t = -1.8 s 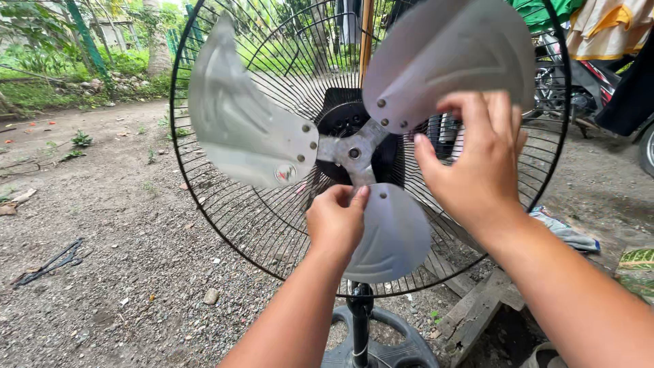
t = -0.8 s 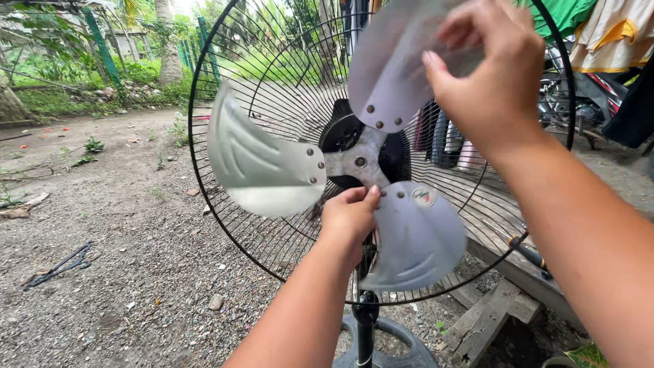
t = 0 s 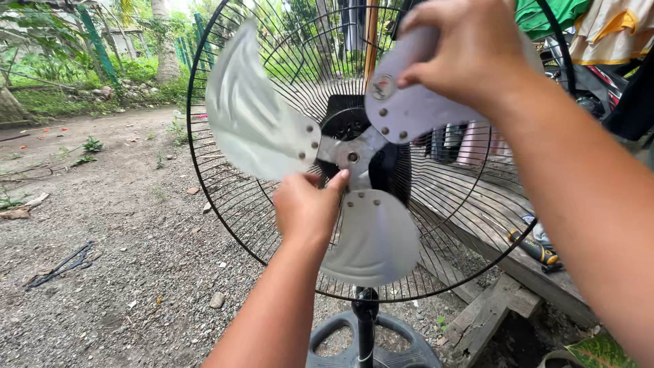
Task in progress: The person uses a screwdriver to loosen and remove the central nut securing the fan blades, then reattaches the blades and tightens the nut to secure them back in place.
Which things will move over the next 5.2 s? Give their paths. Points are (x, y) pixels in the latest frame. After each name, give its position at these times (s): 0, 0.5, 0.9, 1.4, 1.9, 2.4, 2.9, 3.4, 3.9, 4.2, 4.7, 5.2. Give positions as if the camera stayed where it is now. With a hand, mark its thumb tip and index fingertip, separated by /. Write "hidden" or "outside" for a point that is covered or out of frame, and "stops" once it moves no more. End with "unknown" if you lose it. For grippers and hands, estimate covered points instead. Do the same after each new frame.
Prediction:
left hand: (347, 174)/(322, 183) (377, 177)/(367, 182) (370, 175)/(355, 179) (380, 171)/(389, 173) (377, 178)/(348, 193) (362, 143)/(338, 124) (364, 153)/(363, 169) (360, 158)/(369, 168) (365, 164)/(347, 191) (371, 167)/(362, 181) (391, 170)/(379, 187) (363, 162)/(339, 153)
right hand: (401, 84)/(411, 32) (408, 191)/(423, 153) (415, 90)/(426, 34) (430, 186)/(441, 153) (437, 47)/(465, 6) (385, 201)/(394, 188) (419, 94)/(431, 82) (405, 179)/(410, 169) (400, 118)/(393, 97) (424, 127)/(442, 125) (394, 153)/(400, 146) (443, 155)/(455, 137)

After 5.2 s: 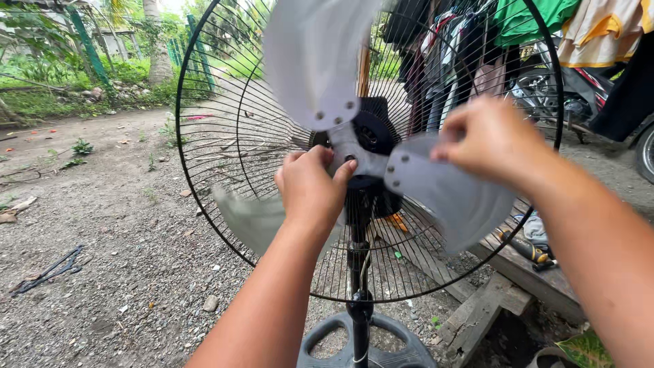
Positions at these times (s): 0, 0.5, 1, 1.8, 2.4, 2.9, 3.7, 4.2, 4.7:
left hand: (353, 166)/(329, 157) (355, 159)/(357, 173) (352, 165)/(375, 202) (356, 165)/(366, 177) (340, 156)/(296, 158) (355, 173)/(345, 183) (358, 164)/(329, 156) (356, 160)/(355, 186) (346, 159)/(368, 166)
right hand: (431, 160)/(442, 142) (377, 186)/(406, 171) (403, 165)/(415, 127) (396, 172)/(421, 171) (403, 113)/(415, 89) (397, 183)/(412, 187) (385, 156)/(381, 156) (397, 135)/(393, 139) (334, 120)/(347, 125)

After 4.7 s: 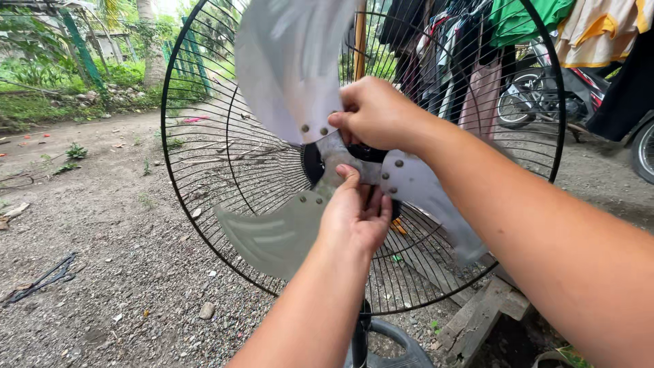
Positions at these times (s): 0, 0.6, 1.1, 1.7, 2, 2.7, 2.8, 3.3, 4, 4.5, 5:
silver three-blade fan propeller: (341, 168) (346, 161) (345, 166) (345, 162) (345, 162) (346, 161) (346, 162) (342, 166) (348, 164) (344, 160) (357, 166)
left hand: (341, 160)/(364, 166) (303, 158)/(298, 170) (351, 169)/(363, 179) (327, 170)/(321, 192) (346, 169)/(347, 183) (332, 163)/(327, 183) (339, 161)/(334, 175) (344, 168)/(349, 176) (345, 179)/(343, 185) (342, 172)/(321, 176) (353, 170)/(346, 159)
right hand: (329, 120)/(342, 125) (379, 191)/(387, 197) (348, 125)/(357, 138) (386, 158)/(393, 167) (371, 143)/(370, 139) (381, 168)/(386, 176) (382, 158)/(379, 165) (350, 95)/(352, 88) (376, 148)/(367, 146) (380, 198)/(370, 199) (392, 193)/(388, 194)

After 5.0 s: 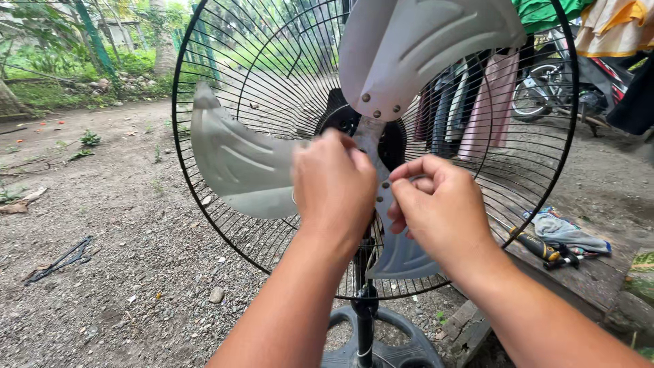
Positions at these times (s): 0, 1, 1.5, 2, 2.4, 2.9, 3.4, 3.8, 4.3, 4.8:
silver three-blade fan propeller: (360, 155) (358, 153) (353, 153) (351, 153) (348, 151) (352, 153) (357, 152) (361, 152) (356, 153) (344, 156)
left hand: (356, 159)/(348, 148) (353, 176)/(342, 187) (352, 183)/(325, 192) (346, 169)/(333, 167) (369, 177)/(323, 151) (348, 160)/(324, 146) (358, 155)/(335, 148) (362, 155)/(345, 168) (356, 152)/(364, 163) (345, 148)/(355, 149)
right hand: (395, 182)/(390, 183) (380, 290)/(394, 298) (386, 191)/(400, 166) (414, 145)/(398, 152) (377, 218)/(377, 238) (385, 201)/(384, 213) (378, 158)/(370, 162) (378, 146)/(379, 150) (355, 127)/(361, 127) (334, 133)/(339, 132)

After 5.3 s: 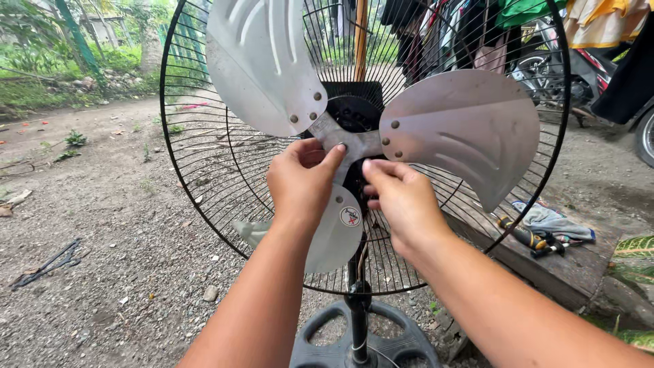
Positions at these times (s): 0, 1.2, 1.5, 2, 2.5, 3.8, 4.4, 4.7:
left hand: (338, 148)/(320, 149) (347, 156)/(357, 160) (332, 145)/(314, 145) (349, 153)/(329, 152) (348, 151)/(354, 162) (353, 150)/(340, 167) (338, 151)/(354, 149) (338, 164)/(352, 176)
right hand: (365, 167)/(363, 167) (336, 140)/(349, 125) (369, 159)/(373, 158) (366, 157)/(360, 163) (353, 137)/(365, 136) (364, 140)/(370, 147) (340, 129)/(342, 122) (332, 64)/(338, 58)

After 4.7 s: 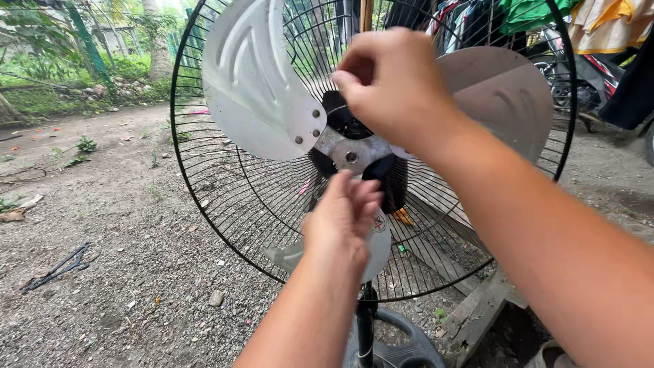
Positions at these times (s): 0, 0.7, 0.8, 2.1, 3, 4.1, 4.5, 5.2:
silver three-blade fan propeller: (352, 157) (358, 162) (357, 162) (357, 163) (354, 162) (357, 160) (364, 162) (344, 170)
left hand: (342, 173)/(356, 185) (348, 160)/(341, 167) (349, 165)/(350, 174) (351, 169)/(337, 174) (373, 175)/(383, 179) (354, 163)/(340, 175) (361, 166)/(352, 181) (352, 160)/(355, 159)
right hand: (336, 76)/(342, 71) (371, 159)/(378, 169) (371, 156)/(381, 162) (380, 160)/(380, 166) (344, 146)/(349, 135) (402, 153)/(397, 156) (396, 143)/(395, 139) (317, 135)/(316, 131)

